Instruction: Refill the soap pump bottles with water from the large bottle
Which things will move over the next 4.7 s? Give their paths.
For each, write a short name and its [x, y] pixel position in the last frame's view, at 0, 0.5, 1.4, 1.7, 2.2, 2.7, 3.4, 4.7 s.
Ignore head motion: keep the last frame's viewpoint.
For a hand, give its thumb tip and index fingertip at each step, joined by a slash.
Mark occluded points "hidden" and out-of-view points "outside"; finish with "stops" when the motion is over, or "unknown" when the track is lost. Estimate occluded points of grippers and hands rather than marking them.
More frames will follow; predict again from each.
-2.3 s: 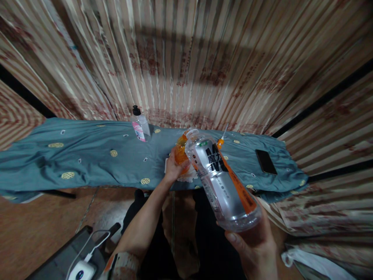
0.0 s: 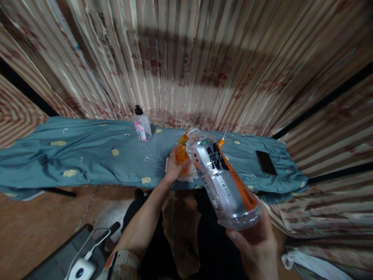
right hand: [226, 227]/[248, 197] [226, 225]/[249, 195] [224, 221]/[241, 192] [226, 223]/[241, 193] [224, 226]/[240, 195] [226, 224]/[239, 192] [225, 225]/[241, 195] [226, 227]/[237, 195]

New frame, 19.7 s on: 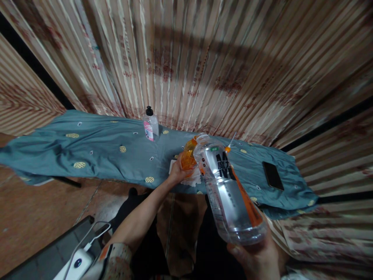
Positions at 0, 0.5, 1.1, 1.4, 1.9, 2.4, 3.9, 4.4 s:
right hand: [229, 238]/[246, 206] [229, 240]/[246, 207] [223, 243]/[246, 206] [223, 243]/[245, 209] [222, 243]/[244, 210] [225, 242]/[245, 210] stops

